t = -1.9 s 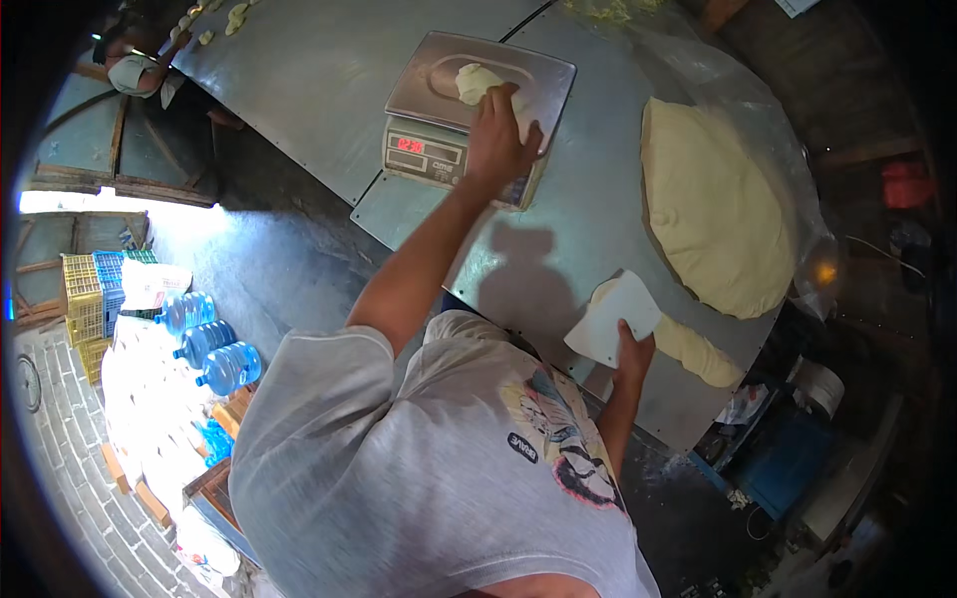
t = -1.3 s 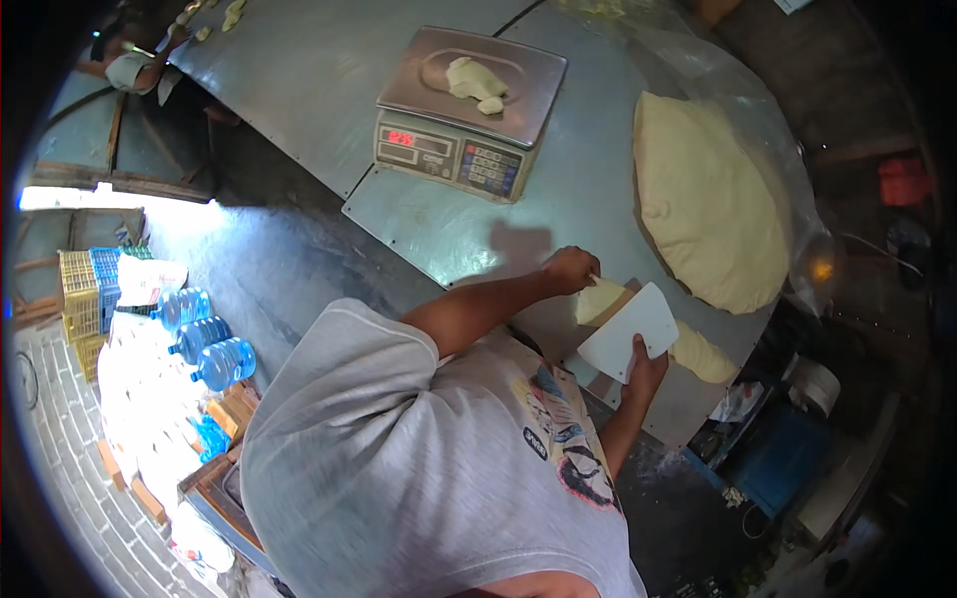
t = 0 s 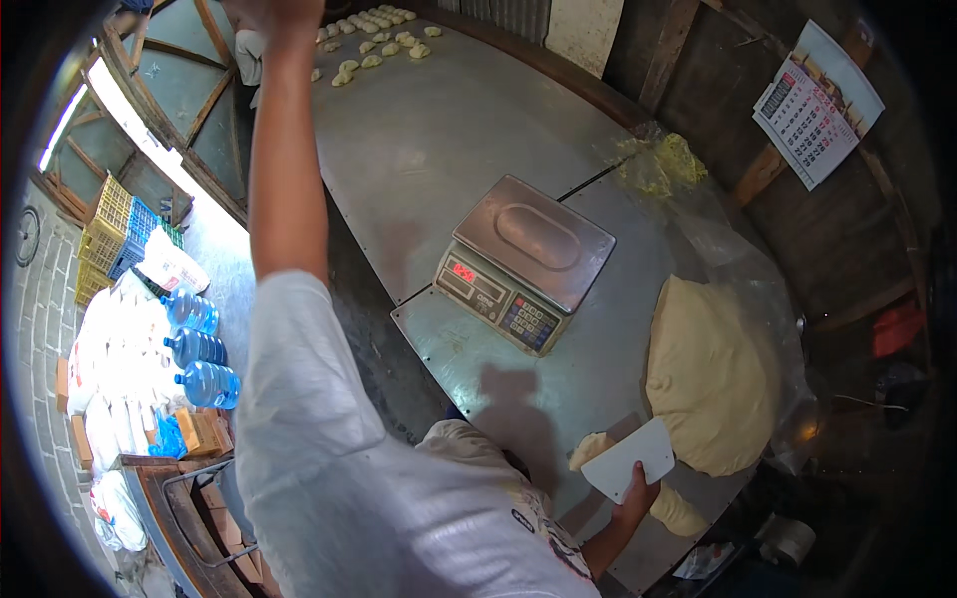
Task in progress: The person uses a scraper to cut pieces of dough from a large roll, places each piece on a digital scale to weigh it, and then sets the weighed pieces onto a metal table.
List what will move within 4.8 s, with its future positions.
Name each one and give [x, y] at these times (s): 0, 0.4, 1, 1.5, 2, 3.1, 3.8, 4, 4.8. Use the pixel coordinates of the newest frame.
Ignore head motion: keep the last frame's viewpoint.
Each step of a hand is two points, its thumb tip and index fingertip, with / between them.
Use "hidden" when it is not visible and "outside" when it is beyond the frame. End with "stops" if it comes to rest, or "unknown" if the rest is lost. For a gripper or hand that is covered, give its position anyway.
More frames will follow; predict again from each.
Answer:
white plastic dough scraper: [628, 459] [637, 484] [618, 441] [612, 461] [625, 480] [626, 507] [594, 454] [610, 472] [630, 492]
cut piece of dough: hidden hidden hidden [594, 314] [561, 254] stops
left hand: outside [577, 384]/[592, 334] [572, 461]/[595, 439] [584, 317]/[577, 270] [602, 457]/[606, 450] [599, 389]/[607, 373] [600, 336]/[589, 326] [601, 260]/[585, 235] [601, 354]/[602, 322]
right hand: [636, 459]/[648, 449] [646, 487]/[658, 479] [610, 462]/[623, 455] [614, 462]/[631, 455] [625, 483]/[643, 476] [635, 505]/[645, 500] [600, 455]/[612, 445] [614, 473]/[629, 463] [635, 492]/[650, 485]

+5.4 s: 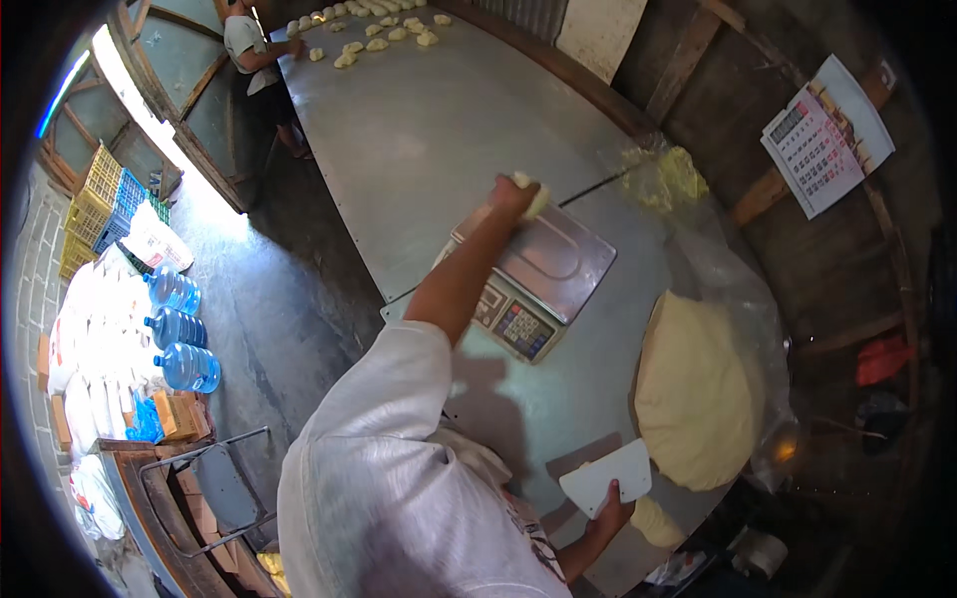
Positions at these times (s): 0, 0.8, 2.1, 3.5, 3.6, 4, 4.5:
white plastic dough scraper: [606, 477] [623, 503] [592, 483] [621, 527] [615, 519] [589, 459] [585, 494]
left hand: [539, 178]/[514, 170] [589, 433]/[611, 388] [568, 270]/[563, 235] [588, 403]/[599, 390] [598, 468]/[614, 455] [574, 453]/[574, 446] [593, 272]/[572, 245]
right hand: [614, 479]/[630, 472] [631, 504]/[641, 496] [598, 485]/[612, 481] [629, 529]/[640, 522] [621, 522]/[634, 516] [589, 460]/[603, 461] [591, 495]/[606, 486]

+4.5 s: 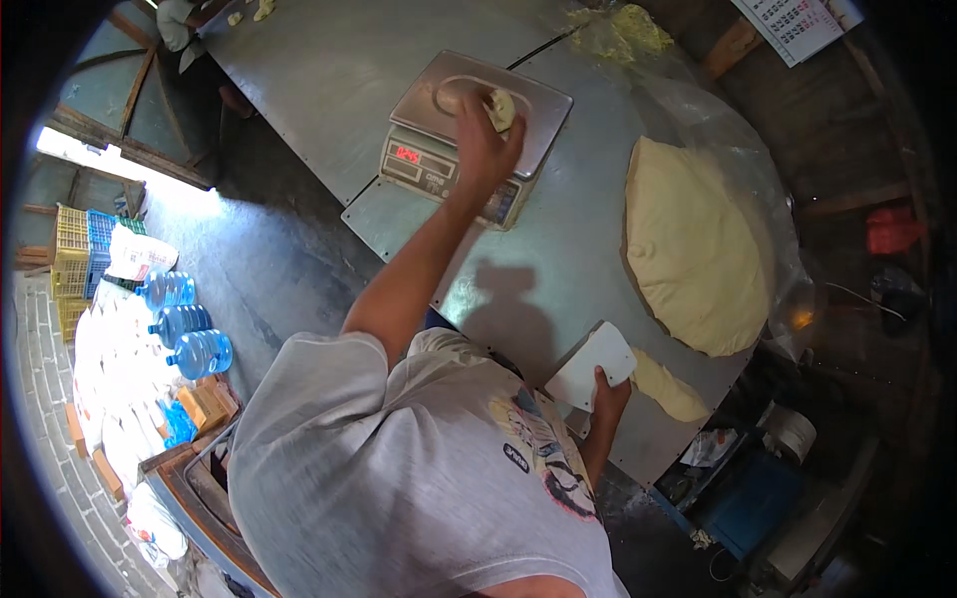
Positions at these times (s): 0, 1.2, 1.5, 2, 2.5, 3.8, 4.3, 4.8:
white plastic dough scraper: [591, 365] [623, 373] [648, 440] [640, 436] [558, 283] [542, 285] [602, 388] [542, 285]
long strip of dough: [653, 378] [653, 378] [692, 388] [670, 372] [614, 324] [606, 336] stops
left hand: [522, 110]/[492, 90] [560, 151]/[554, 118] [614, 362]/[633, 337] [571, 335]/[577, 303] [521, 314]/[537, 284] [520, 268]/[515, 250] [545, 220]/[559, 194] [520, 282]/[516, 273]
right hand: [597, 365]/[612, 353] [633, 376]/[643, 368] [653, 447]/[657, 444] [648, 440]/[651, 437] [545, 304]/[559, 294] [545, 288]/[567, 279] [610, 382]/[630, 375] [546, 282]/[567, 275]

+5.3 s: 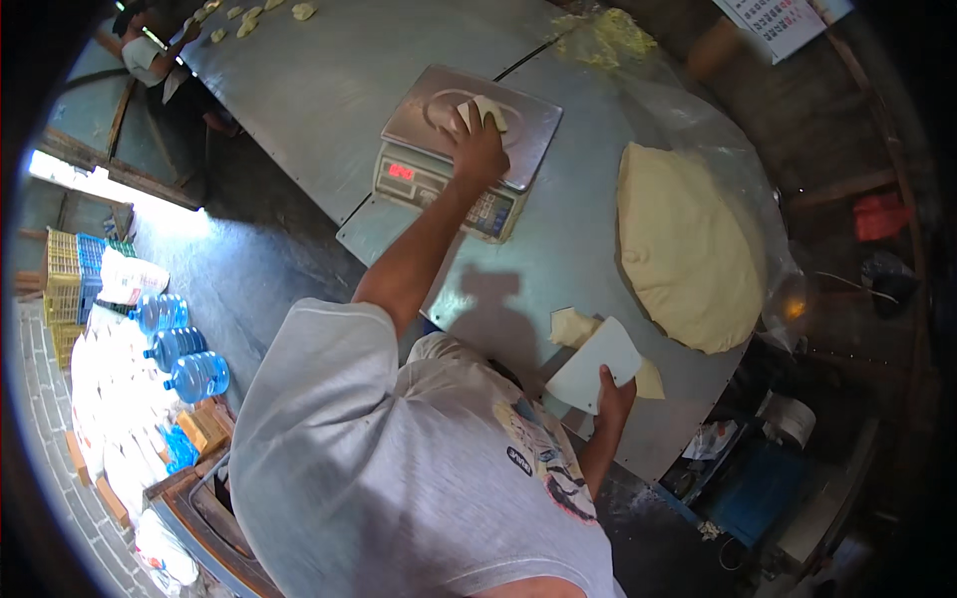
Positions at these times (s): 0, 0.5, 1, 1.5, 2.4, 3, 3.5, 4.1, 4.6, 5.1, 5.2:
white plastic dough scraper: [595, 365] [567, 326] [579, 348] [612, 387] [622, 321] [648, 412] [574, 317] [604, 353] [585, 338] [591, 343] [604, 362]
long strip of dough: [589, 330] [619, 351] [612, 342] [612, 342] [612, 342] [624, 364] [619, 346] [582, 337] [627, 364] [617, 350] [617, 350]
cut piece of dough: [481, 114] [481, 114] [481, 114] [481, 114] outside [272, 24] stops
left hand: [486, 140]/[484, 112] [541, 318]/[537, 310] [540, 275]/[530, 264] [553, 172]/[550, 147] unknown
right hand: [602, 365]/[619, 352] [563, 326]/[583, 316] [586, 345]/[598, 333] [624, 385]/[632, 380] [632, 319]/[631, 311] [657, 413]/[654, 403] [572, 340]/[584, 329] [613, 352]/[630, 345] [586, 339]/[608, 333] [599, 339]/[615, 328] [612, 362]/[628, 350]

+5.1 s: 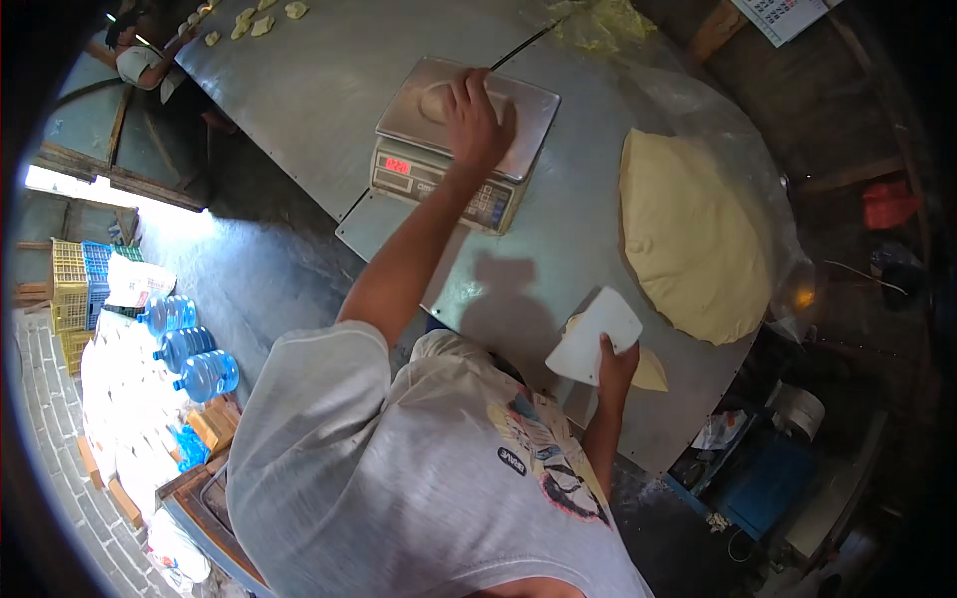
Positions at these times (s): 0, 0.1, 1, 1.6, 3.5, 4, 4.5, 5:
white plastic dough scraper: [595, 335] [608, 354] [566, 323] [615, 362] [580, 301] [606, 344] [643, 409] [573, 292]
long strip of dough: [644, 366] [644, 366] [644, 366] [596, 337] [641, 370] [641, 370] [630, 353] [599, 341]
left hand: [511, 98]/[489, 76] [501, 118]/[492, 85] [515, 195]/[497, 177] [581, 337]/[586, 317] unknown
right hand: [603, 331]/[619, 319] [617, 354]/[633, 341] [575, 318]/[591, 305] [625, 360]/[641, 349] [593, 297]/[607, 286] [616, 340]/[627, 330] [653, 409]/[662, 401] [570, 312]/[587, 300]

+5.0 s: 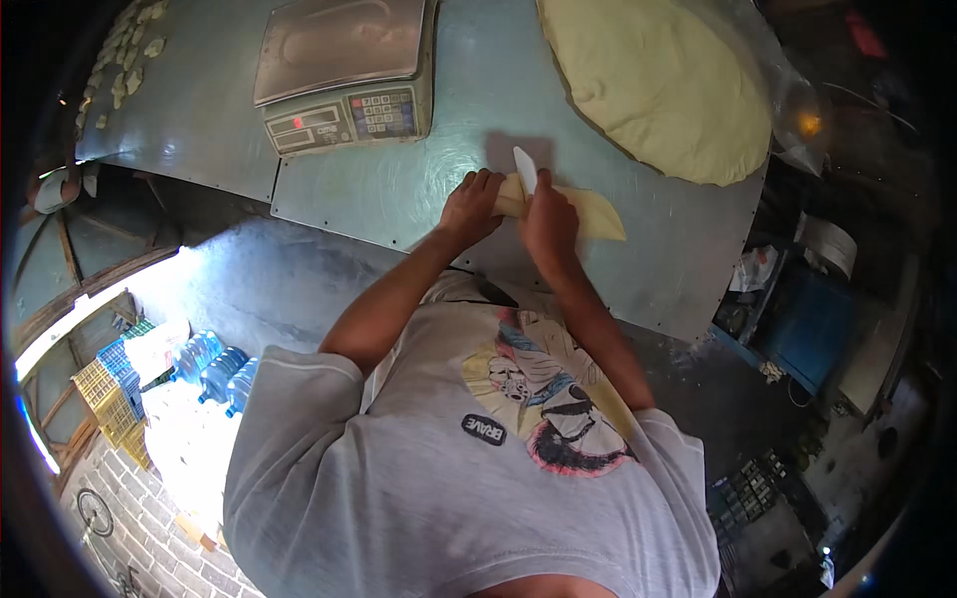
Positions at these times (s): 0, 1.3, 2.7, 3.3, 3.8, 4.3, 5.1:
white plastic dough scraper: [525, 170] [505, 174] [558, 210] [563, 209] [605, 218] [632, 247] [486, 164]
long strip of dough: [583, 211] [553, 202] [553, 202] [553, 202] [553, 202] [533, 168] [528, 146]
left hand: [499, 210]/[500, 174] [469, 128]/[455, 114] [391, 53]/[358, 19] unknown
right hand: [530, 194]/[545, 173] [510, 166]/[527, 148] [568, 206]/[585, 187] [574, 203]/[595, 183] [616, 211]/[634, 194] [640, 252]/[654, 242] [492, 156]/[505, 133]

